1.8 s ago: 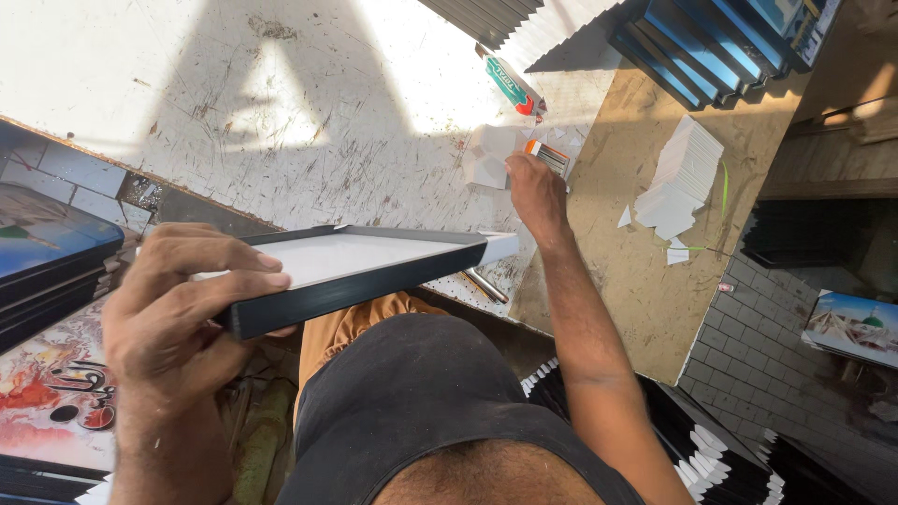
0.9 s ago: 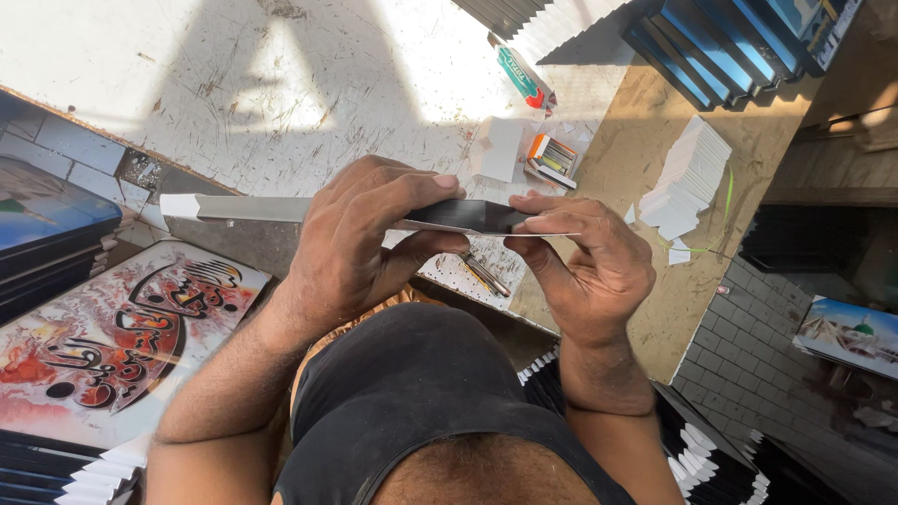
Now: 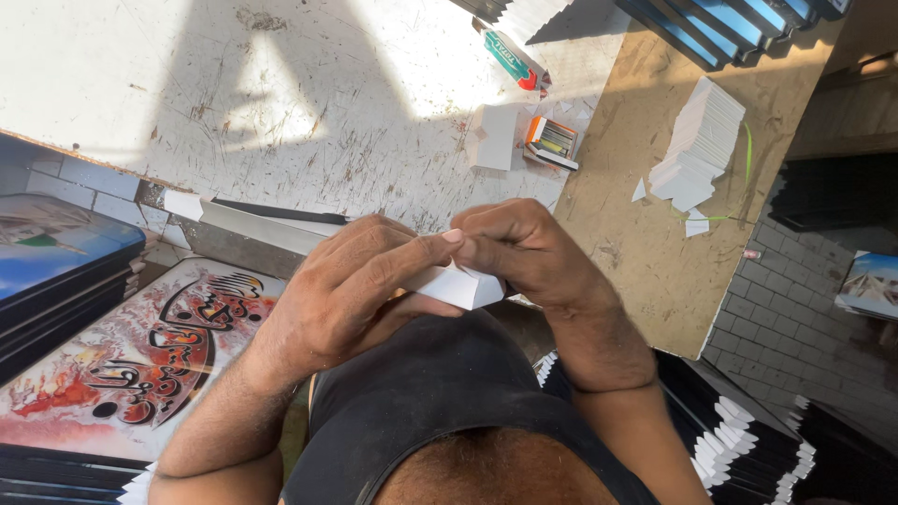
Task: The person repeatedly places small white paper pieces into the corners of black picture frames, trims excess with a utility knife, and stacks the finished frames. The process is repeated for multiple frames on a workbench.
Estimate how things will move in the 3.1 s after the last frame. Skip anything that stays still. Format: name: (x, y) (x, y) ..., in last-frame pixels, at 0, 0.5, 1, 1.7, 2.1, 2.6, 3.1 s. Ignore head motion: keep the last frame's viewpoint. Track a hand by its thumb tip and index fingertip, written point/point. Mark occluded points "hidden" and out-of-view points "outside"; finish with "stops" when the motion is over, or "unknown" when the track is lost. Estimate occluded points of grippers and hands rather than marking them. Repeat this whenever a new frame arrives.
black picture frame with white back: (330, 245) (407, 183) (300, 156) (301, 159) (297, 156) (299, 161) (301, 151)
white paper corner piece: (460, 286) (404, 174) (433, 202) hidden hidden hidden (422, 208)
metal stapler: (488, 266) (488, 266) (468, 242) (458, 238) (450, 232) (446, 233) (482, 239)
left hand: (450, 310)/(452, 238) (395, 196)/(382, 158) (436, 220)/(427, 211) (432, 233)/(419, 222) (430, 232)/(417, 223) (428, 233)/(415, 223) (381, 242)/(370, 218)
right hand: (465, 245)/(456, 271) (541, 201)/(535, 213) (460, 252)/(483, 241) (447, 246)/(470, 250) (436, 243)/(463, 246) (433, 240)/(456, 242) (467, 248)/(493, 249)

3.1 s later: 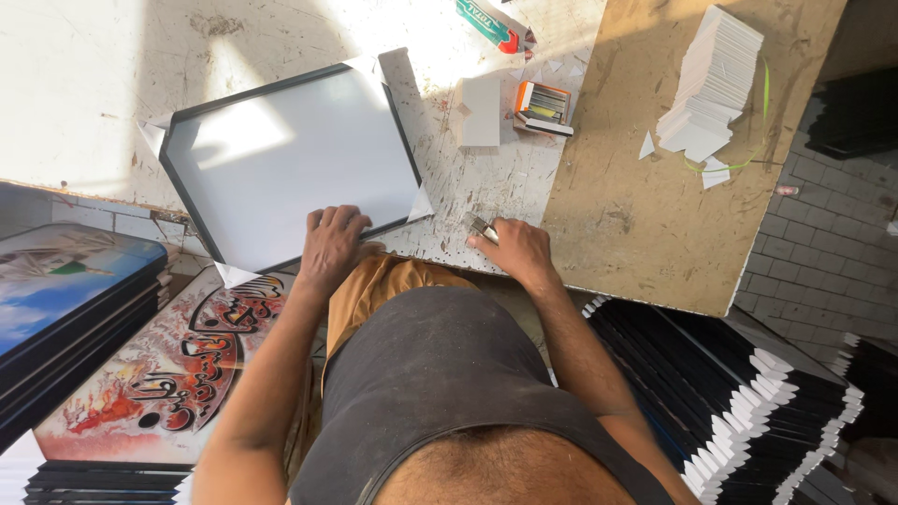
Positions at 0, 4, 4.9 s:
black picture frame with white back: (290, 168) hidden outside
metal stapler: (484, 230) (513, 238) (513, 238)
right hand: (470, 241)/(498, 238) outside (708, 123)/(653, 121)

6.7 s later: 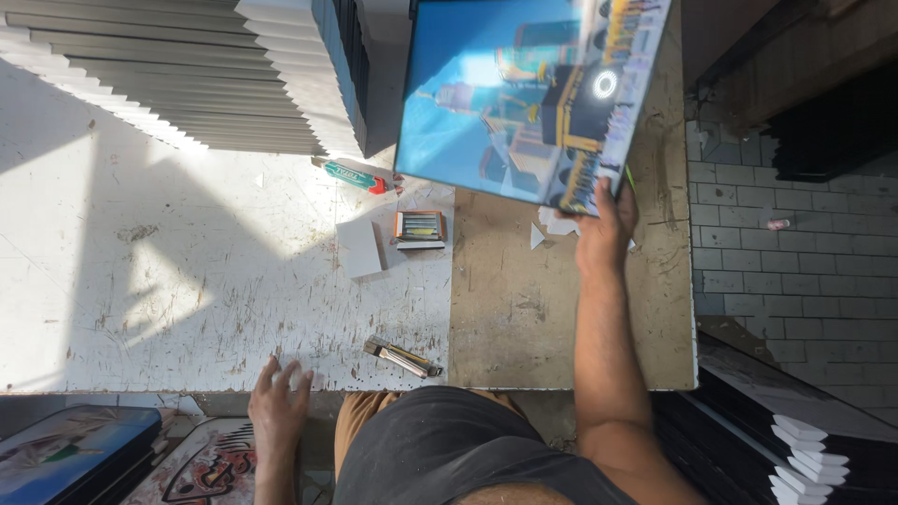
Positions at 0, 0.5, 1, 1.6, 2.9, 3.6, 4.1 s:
black picture frame with Kaaba and blue sky print: (526, 98) (410, 292) (61, 472) outside (3, 483) outside outside
white paper corner piece: (359, 248) (359, 248) (359, 248) (360, 252) (80, 485) outside outside
left hand: (309, 372)/(291, 358) (187, 282)/(216, 255) outside (21, 484)/outside outside outside outside/(71, 481)
right hand: (603, 182)/(598, 168) (579, 361)/(569, 320) (367, 311)/(380, 284) (372, 282)/(372, 268) (171, 457)/(175, 436) outside/(96, 469) (98, 470)/(134, 490)

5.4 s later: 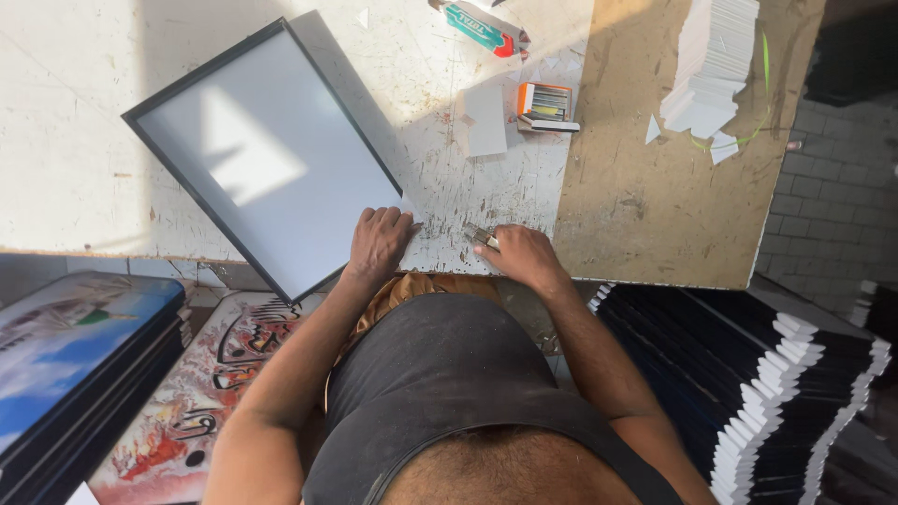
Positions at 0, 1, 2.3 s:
metal stapler: (485, 238) (447, 232) (500, 249)
left hand: (417, 228)/(405, 223) (428, 236)/(413, 231) (290, 293)/(291, 291)
right hand: (476, 249)/(502, 247) (435, 241)/(461, 240) (476, 222)/(506, 218)

